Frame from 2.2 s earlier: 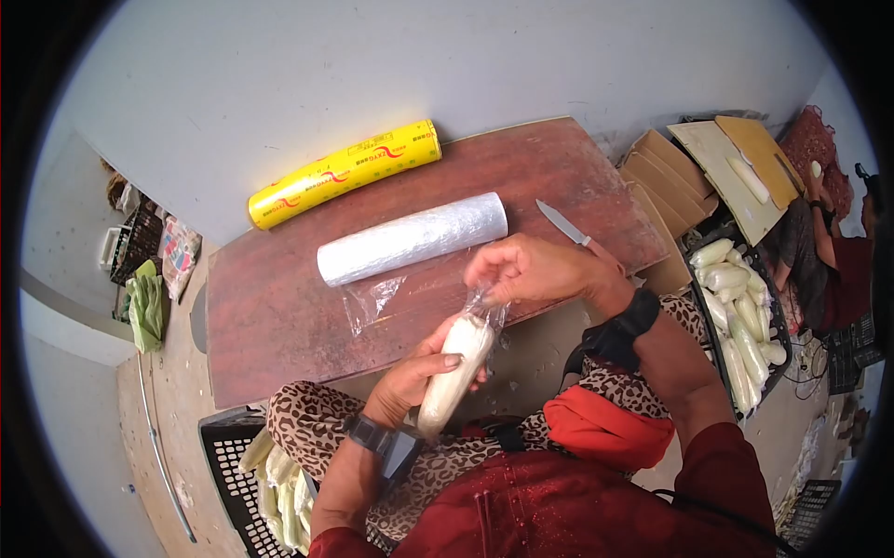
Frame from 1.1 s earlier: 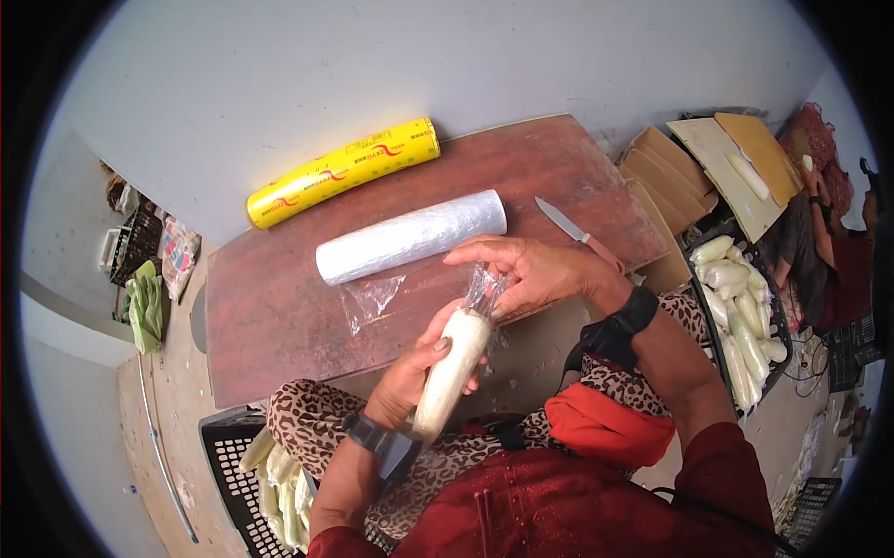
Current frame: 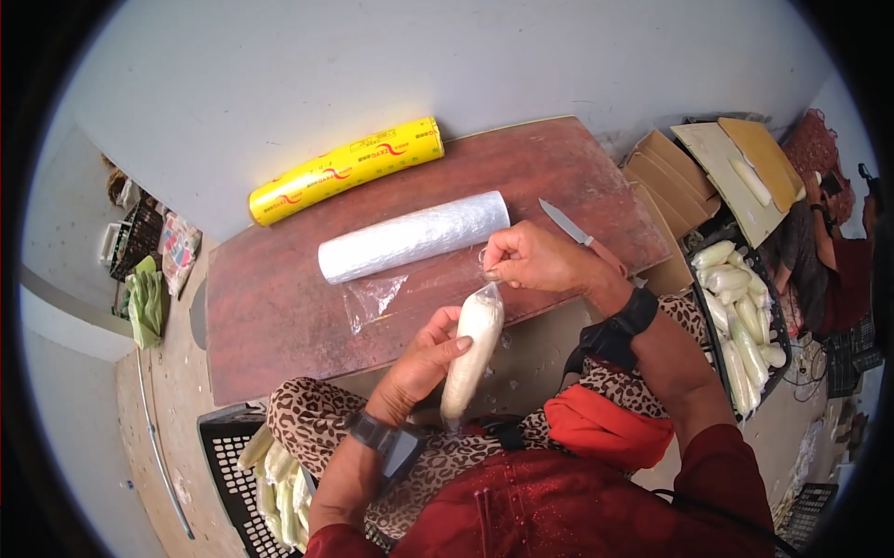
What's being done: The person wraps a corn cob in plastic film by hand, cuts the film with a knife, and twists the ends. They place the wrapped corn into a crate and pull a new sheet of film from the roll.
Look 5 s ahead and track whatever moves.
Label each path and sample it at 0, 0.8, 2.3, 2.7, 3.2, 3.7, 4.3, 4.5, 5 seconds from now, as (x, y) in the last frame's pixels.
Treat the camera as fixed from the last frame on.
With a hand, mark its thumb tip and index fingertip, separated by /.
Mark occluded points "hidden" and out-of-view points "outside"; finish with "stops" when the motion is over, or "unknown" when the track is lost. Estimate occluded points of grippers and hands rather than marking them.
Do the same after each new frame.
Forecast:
corn cob wrapped in clear film: (471, 354) (470, 345) (472, 349) (464, 358) (460, 359) (461, 360) (458, 350) (457, 355) (451, 357)
left hand: (468, 339)/(476, 308) (467, 326)/(477, 306) (470, 323)/(483, 307) (465, 330)/(484, 318) (454, 325)/(479, 321) (454, 326)/(481, 322) (485, 337)/(474, 303) (475, 329)/(476, 303) (454, 322)/(469, 304)

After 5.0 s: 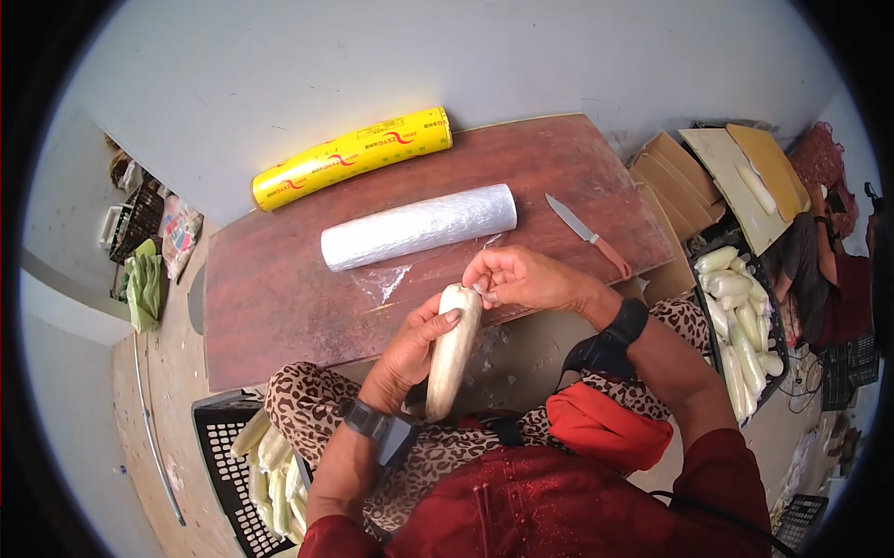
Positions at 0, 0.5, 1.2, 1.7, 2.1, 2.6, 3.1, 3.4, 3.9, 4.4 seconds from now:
corn cob wrapped in clear film: (453, 350) (462, 349) (456, 338) (456, 332) (477, 340) (469, 316) (475, 305) (484, 313) (488, 307) (508, 322)
left hand: (458, 314)/(473, 296) (463, 321)/(482, 297) (472, 327)/(470, 291) (481, 336)/(468, 292) (491, 342)/(460, 272) (466, 305)/(436, 265) (444, 295)/(414, 282) (463, 327)/(429, 300) (470, 326)/(432, 296) (502, 362)/(476, 311)
right hand: (482, 294)/(467, 289) (480, 273)/(483, 274) (482, 266)/(489, 272) (475, 271)/(498, 286) (463, 283)/(483, 290) (464, 292)/(462, 276) (483, 333)/(470, 300) (504, 338)/(486, 309) (520, 330)/(494, 304) (525, 345)/(506, 325)

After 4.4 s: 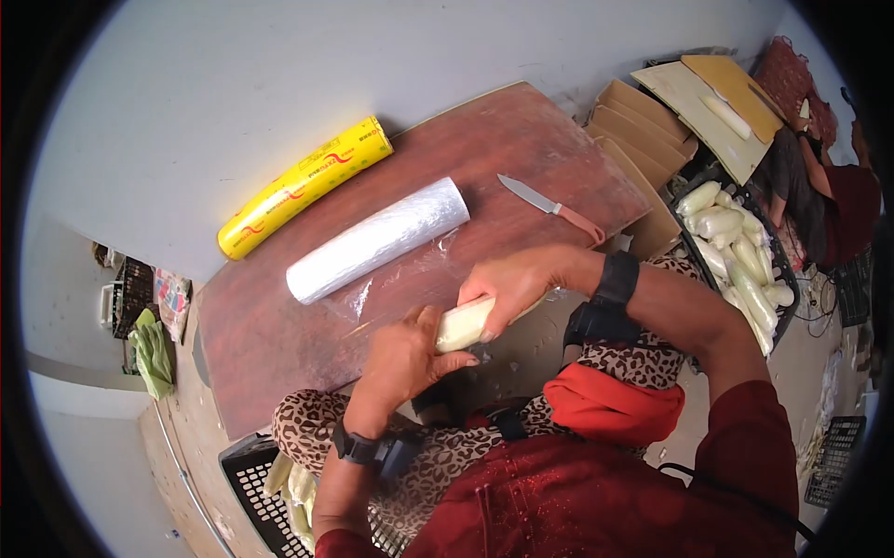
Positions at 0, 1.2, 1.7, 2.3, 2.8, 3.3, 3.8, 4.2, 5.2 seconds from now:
corn cob wrapped in clear film: (474, 319) (446, 319) (439, 328) (445, 329) (437, 328) (449, 326) (449, 326) (441, 329) (448, 317)
left hand: (473, 361)/(439, 315) (455, 353)/(451, 329) (440, 357)/(446, 335) (428, 343)/(453, 338) (420, 341)/(446, 340) (454, 352)/(454, 336) (453, 350)/(454, 336) (434, 344)/(449, 337) (419, 316)/(451, 323)
right hand: (495, 340)/(475, 321) (498, 222)/(501, 222) (505, 261)/(457, 205) (485, 236)/(483, 237) (500, 189)/(501, 198) (478, 217)/(493, 245) (495, 231)/(503, 231) (513, 237)/(495, 215) (488, 226)/(492, 230)

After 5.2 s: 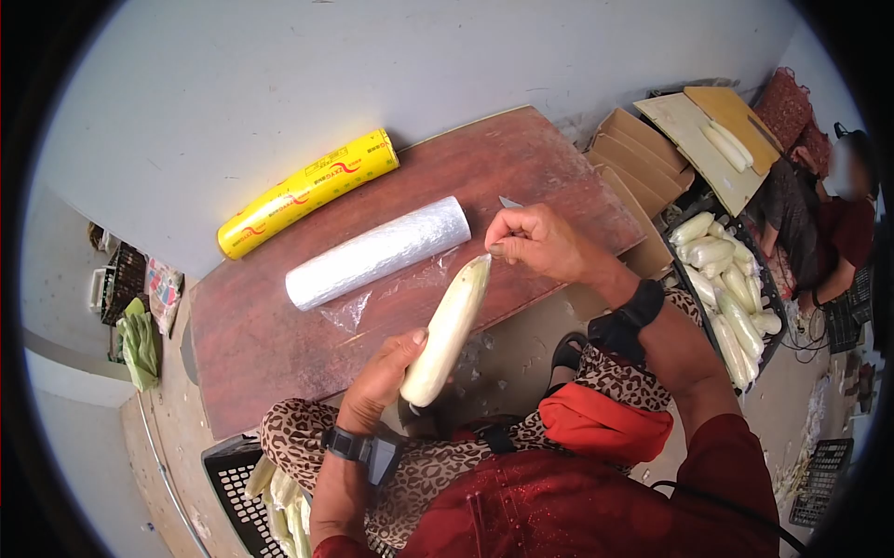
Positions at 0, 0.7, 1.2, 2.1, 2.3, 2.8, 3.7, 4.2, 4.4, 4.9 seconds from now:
corn cob wrapped in clear film: (447, 332) (450, 326) (464, 337) (460, 340) (454, 337) (456, 345) (454, 363) (449, 372) (448, 374) (460, 368)
left hand: (419, 329)/(448, 339) (427, 333)/(438, 325) (464, 361)/(467, 337) (475, 365)/(461, 330) (476, 367)/(455, 329) (453, 339)/(465, 325) (478, 361)/(464, 341) (437, 326)/(467, 337) (438, 329)/(468, 339) (465, 349)/(466, 330)
right hand: (492, 248)/(495, 251) (489, 241)/(491, 245) (481, 254)/(484, 259) (476, 262)/(478, 265) (476, 262)/(479, 265) (472, 263)/(473, 268) (464, 290)/(464, 287) (472, 306)/(458, 302) (472, 307)/(459, 305) (466, 296)/(465, 295)

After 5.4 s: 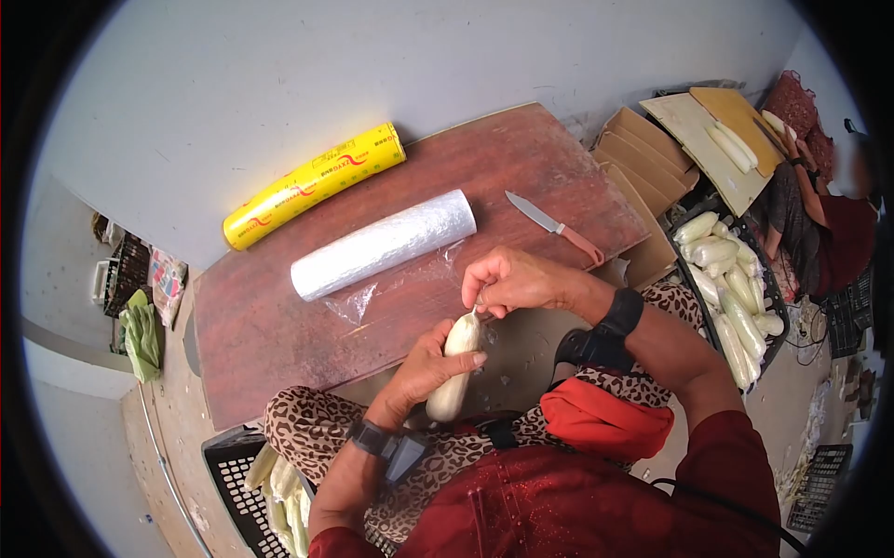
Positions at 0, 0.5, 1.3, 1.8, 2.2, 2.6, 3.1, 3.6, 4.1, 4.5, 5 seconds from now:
corn cob wrapped in clear film: (454, 367) (461, 360) (455, 371) (458, 378) (459, 382) (457, 386) (462, 387) stops
left hand: (485, 356)/(477, 334) (472, 340)/(476, 322) (491, 361)/(477, 326) (471, 333)/(485, 334) (461, 332)/(477, 339) (456, 335)/(472, 342) (462, 335)/(480, 340) (477, 347)/(473, 350) (463, 336)/(471, 335) (459, 329)/(470, 335) (456, 329)/(468, 341)
right hand: (481, 308)/(472, 306) (481, 287)/(473, 279) (479, 297)/(473, 287) (475, 314)/(467, 305) (473, 305)/(466, 297) (468, 328)/(451, 297) (470, 313)/(474, 312) (472, 320)/(474, 318) (459, 317)/(461, 310) (473, 282)/(480, 277) (564, 234)/(577, 232)

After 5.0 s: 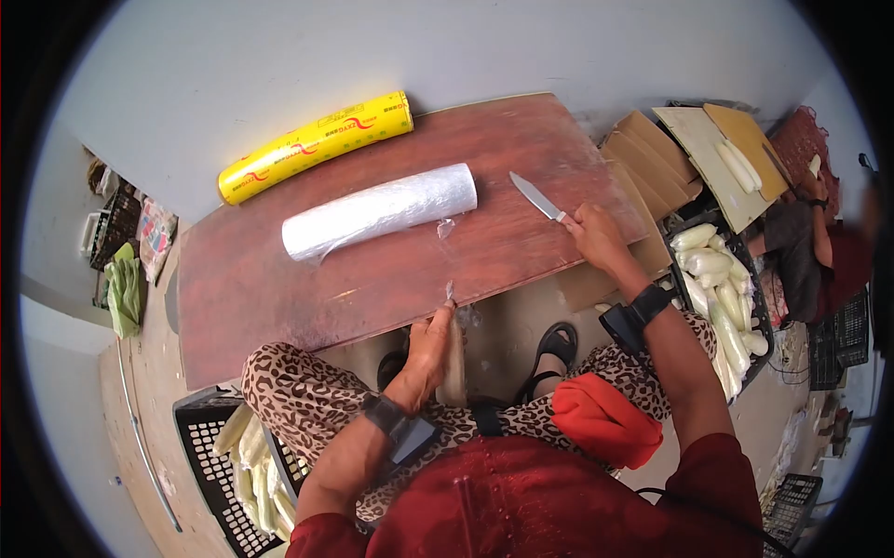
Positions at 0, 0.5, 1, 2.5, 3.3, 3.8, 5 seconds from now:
corn cob wrapped in clear film: (453, 363) (450, 362) (449, 364) (450, 366) (447, 375) (448, 382) (469, 342)
knife with pinkish-orange handle: (560, 215) (544, 222) (452, 300) (484, 309) (543, 226) stops
left hand: (449, 304)/(459, 318) (447, 302)/(458, 320) (447, 301)/(459, 309) (449, 306)/(457, 326) (451, 324)/(466, 344) (442, 326)/(478, 351) (456, 336)/(475, 310)
right hand: (567, 222)/(580, 222) (556, 240)/(559, 224) (490, 314)/(467, 291) (537, 332)/(498, 312) (547, 235)/(543, 218) (457, 335)/(448, 334) (470, 262)/(479, 267)

